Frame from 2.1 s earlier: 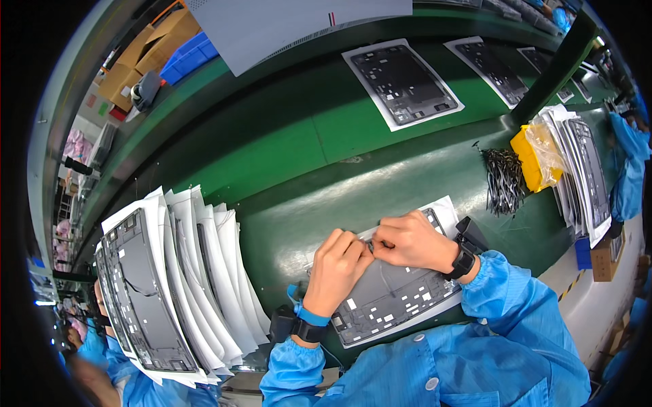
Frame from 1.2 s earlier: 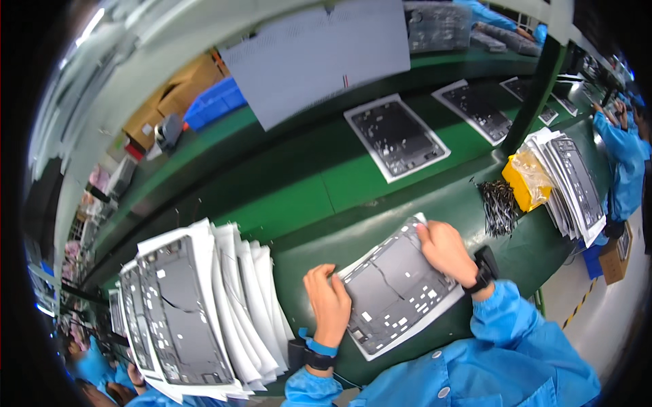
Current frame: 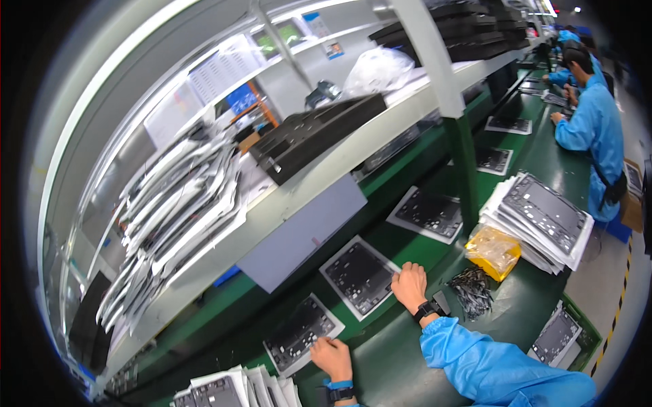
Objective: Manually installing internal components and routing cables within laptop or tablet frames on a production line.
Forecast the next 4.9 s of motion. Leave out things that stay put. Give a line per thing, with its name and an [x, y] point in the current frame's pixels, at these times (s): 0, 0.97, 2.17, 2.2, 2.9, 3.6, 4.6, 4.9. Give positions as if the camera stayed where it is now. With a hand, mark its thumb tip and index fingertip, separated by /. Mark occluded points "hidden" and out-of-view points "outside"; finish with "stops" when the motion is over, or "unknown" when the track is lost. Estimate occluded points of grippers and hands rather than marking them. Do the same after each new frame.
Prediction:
dark tablet frame on white sheet: [303, 333] [261, 357] stops
dark tablet frame on white sheet: [360, 276] [350, 278] [404, 389] stops
thin black cable: hidden hidden hidden hidden [455, 280] [404, 386] [395, 393] [395, 380]
left hand: [332, 341]/[329, 341] [353, 317]/[343, 313] outside outside/[414, 406] [369, 376]/[365, 383] [393, 382]/[391, 380] stops
right hand: [395, 275]/[403, 272] [382, 285]/[387, 277] [447, 300]/[446, 296] [456, 284]/[456, 281] [444, 272]/[443, 267] [398, 376]/[395, 373] stops

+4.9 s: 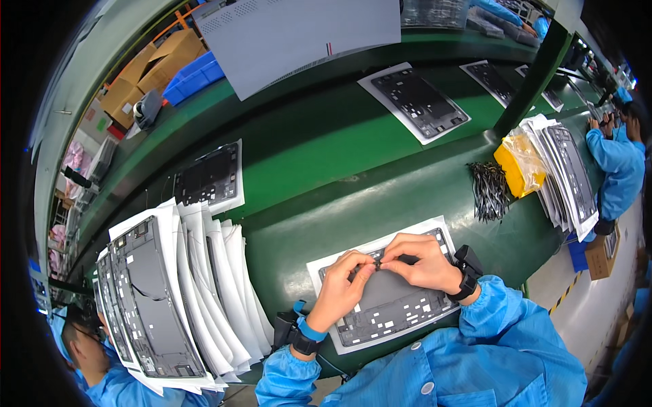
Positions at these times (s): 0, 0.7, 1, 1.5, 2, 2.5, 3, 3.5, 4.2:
thin black cable: [376, 266] [366, 240] [364, 242] [367, 251] [362, 249] [387, 314] [400, 340] [405, 342] [409, 337]
left hand: [371, 266]/[370, 264] [367, 265]/[370, 263] [371, 269]/[371, 264] [370, 270]/[369, 268] [370, 276]/[370, 276] [384, 314]/[381, 314] [396, 346]/[395, 334] [406, 345]/[405, 333] [406, 343]/[407, 330]
right hand: [385, 265]/[385, 261] [384, 266]/[383, 260] [383, 269]/[383, 264] [382, 270]/[383, 267] [382, 280]/[381, 275] [404, 316]/[402, 308] [412, 339]/[416, 332] stops

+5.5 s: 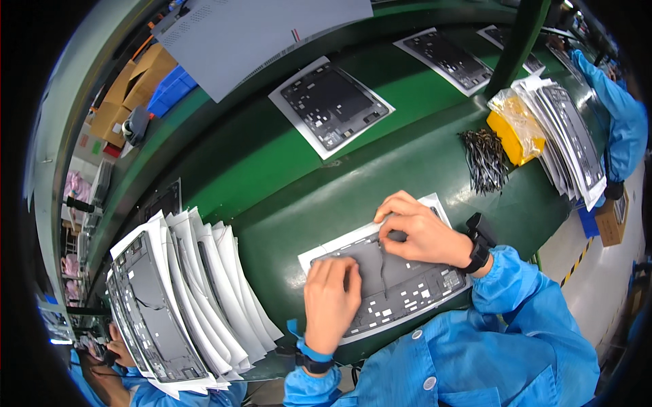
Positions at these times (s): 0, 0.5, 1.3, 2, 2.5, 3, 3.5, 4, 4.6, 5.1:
dark tablet frame on white sheet: [387, 273] [387, 273] [387, 273] [387, 273] [383, 274] [378, 268] [334, 182] [275, 143] [265, 146] [265, 146]
dark tablet frame on white sheet: [332, 106] [332, 106] [332, 106] [332, 106] [332, 106] [303, 117] [265, 148] [332, 275] [387, 277] [387, 277]
thin black cable: [383, 269] [365, 269] [376, 269] [377, 271] [380, 265] [380, 265] [380, 265] hidden hidden hidden
left hand: [354, 268]/[351, 264] [354, 251]/[357, 243] [366, 243]/[363, 237] [369, 248]/[368, 245] [255, 163]/[252, 179] [273, 153]/[267, 165] [245, 185]/[218, 164] [361, 317]/[342, 301] [440, 338]/[445, 317] [375, 299]/[380, 295]
right hand: [387, 239]/[388, 234] [379, 244]/[383, 240] [383, 238]/[379, 236] [383, 243]/[390, 238] [445, 233]/[459, 223] [441, 229]/[448, 231] [371, 130]/[376, 126] [328, 103]/[330, 105] [449, 139]/[452, 132] [483, 112]/[483, 108]

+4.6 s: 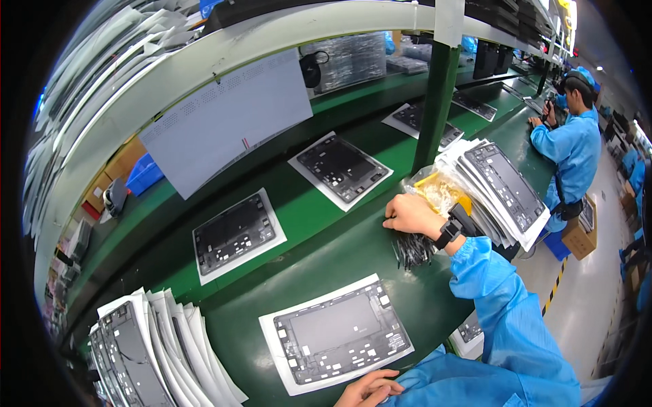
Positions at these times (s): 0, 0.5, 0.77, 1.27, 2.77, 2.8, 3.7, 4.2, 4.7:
thin black cable: hidden [394, 207] [374, 253] [310, 345] [326, 334] [326, 334] [326, 334] [326, 334] [334, 332]
left hand: [392, 388]/[397, 372] [326, 360]/[331, 357] [300, 316]/[299, 309] [297, 332]/[293, 330] [216, 322]/[225, 355] [217, 320]/[226, 354] [340, 386]/[329, 399] [269, 339]/[265, 353] [316, 309]/[312, 311]
right hand: [386, 222]/[389, 215] [402, 197]/[404, 193] [390, 234]/[396, 227] [327, 327]/[325, 325] [304, 391]/[299, 371] outside/[288, 386] [283, 384]/[277, 384] [353, 308]/[346, 304] [344, 314]/[344, 311]

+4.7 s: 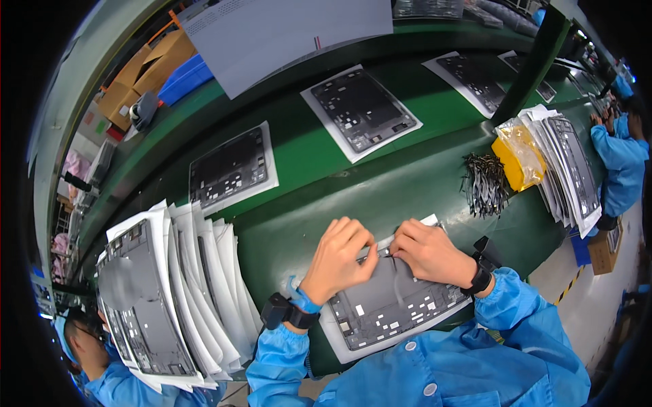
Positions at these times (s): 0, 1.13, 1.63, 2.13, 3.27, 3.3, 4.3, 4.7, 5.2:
dark tablet frame on white sheet: [392, 292] [392, 292] [392, 292] [392, 292] [397, 284] [396, 283] [392, 140] [345, 129] [304, 133]
dark tablet frame on white sheet: [362, 110] [362, 110] [362, 110] [362, 110] [362, 110] [362, 110] [281, 135] [244, 148] [354, 250]
left hand: [370, 243]/[366, 245] [368, 257]/[369, 253] [368, 267]/[380, 257] [382, 256]/[380, 251] [340, 231]/[339, 232] [341, 231]/[340, 231] [254, 161]/[240, 151] [212, 208]/[198, 180] [345, 309]/[331, 302]
right hand: [399, 254]/[400, 252] [394, 250]/[392, 241] [396, 250]/[395, 245] [395, 250]/[402, 246] [450, 237]/[461, 233] [449, 231]/[459, 231] [421, 94]/[421, 105] [379, 86]/[391, 85] [502, 195]/[498, 193]

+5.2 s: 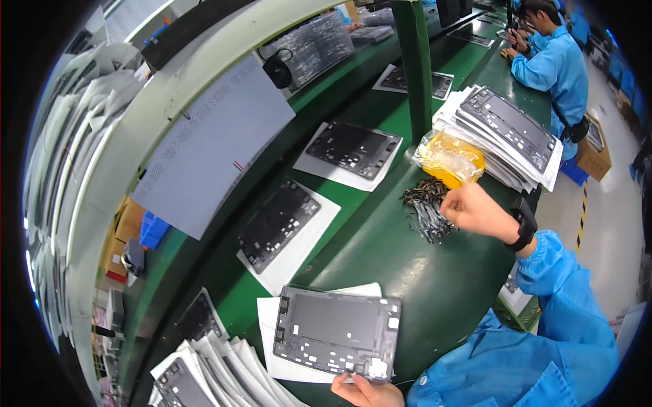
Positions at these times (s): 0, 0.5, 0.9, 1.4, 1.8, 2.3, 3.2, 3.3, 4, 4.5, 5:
dark tablet frame on white sheet: [334, 332] [354, 351] stops
thin black cable: hidden hidden [433, 226] [374, 336] [369, 340] [357, 338] [357, 341] [356, 341] [352, 344] [365, 342] [347, 326]
left hand: [357, 374]/[343, 372] [358, 401]/[362, 396] outside [332, 332]/[324, 325] [336, 324]/[332, 327] [346, 327]/[345, 324] [336, 331]/[337, 325] [335, 330]/[335, 324] [348, 334]/[346, 328] [352, 334]/[346, 330] [346, 334]/[346, 330]
right hand: [447, 213]/[444, 212] [412, 227]/[413, 224] [438, 219]/[424, 205] [364, 322]/[360, 320] [356, 326]/[354, 325] [355, 324]/[352, 323] [362, 319]/[359, 318] [362, 318]/[359, 318] [357, 324]/[356, 322] [360, 325]/[356, 323] [353, 324]/[351, 320]

